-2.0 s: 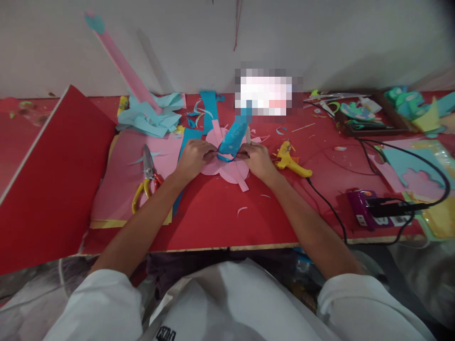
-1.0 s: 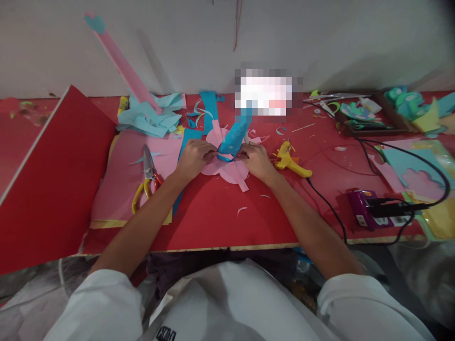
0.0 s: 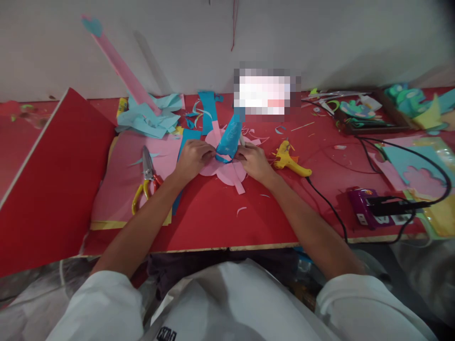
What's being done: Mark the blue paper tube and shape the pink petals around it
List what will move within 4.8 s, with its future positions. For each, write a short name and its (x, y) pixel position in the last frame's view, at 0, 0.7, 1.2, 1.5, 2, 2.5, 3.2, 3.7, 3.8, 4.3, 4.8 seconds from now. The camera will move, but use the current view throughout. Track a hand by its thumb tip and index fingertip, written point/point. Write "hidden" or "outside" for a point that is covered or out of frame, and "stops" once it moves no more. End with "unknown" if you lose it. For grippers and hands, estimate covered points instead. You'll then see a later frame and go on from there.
blue paper tube with pink petals: (228, 145) (229, 144) (230, 144) (228, 145) (247, 134) (235, 140) (229, 143) stops
short pale pencil: (242, 140) (275, 125) (293, 143) (306, 158) stops
left hand: (214, 151)/(215, 155) (215, 153)/(216, 154) (215, 154)/(217, 150) (209, 147)/(213, 149) (200, 135)/(201, 144) (214, 154)/(206, 158) (208, 128)/(202, 149) (206, 129)/(204, 149) (203, 127)/(198, 147) (206, 133)/(211, 159) (207, 133)/(209, 153)
right hand: (237, 154)/(233, 159) (266, 142)/(256, 130) (305, 149)/(306, 140) (220, 154)/(223, 145) (250, 134)/(247, 135) (233, 146)/(237, 142) (253, 132)/(255, 136) (251, 133)/(255, 139) (251, 133)/(255, 140) (251, 135)/(252, 140) (248, 136)/(252, 134)

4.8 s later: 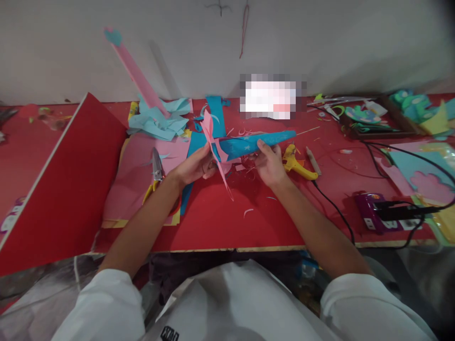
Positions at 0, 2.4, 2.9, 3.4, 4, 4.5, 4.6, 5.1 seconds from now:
blue paper tube with pink petals: (236, 147) (230, 140) (229, 138) (235, 133) (228, 138) stops
right hand: (257, 139)/(260, 137) (258, 138)/(260, 141) (262, 135)/(262, 140) (265, 133)/(265, 140) (257, 140)/(260, 145) (255, 142)/(259, 143) (251, 144)/(258, 138) (246, 145)/(255, 132)

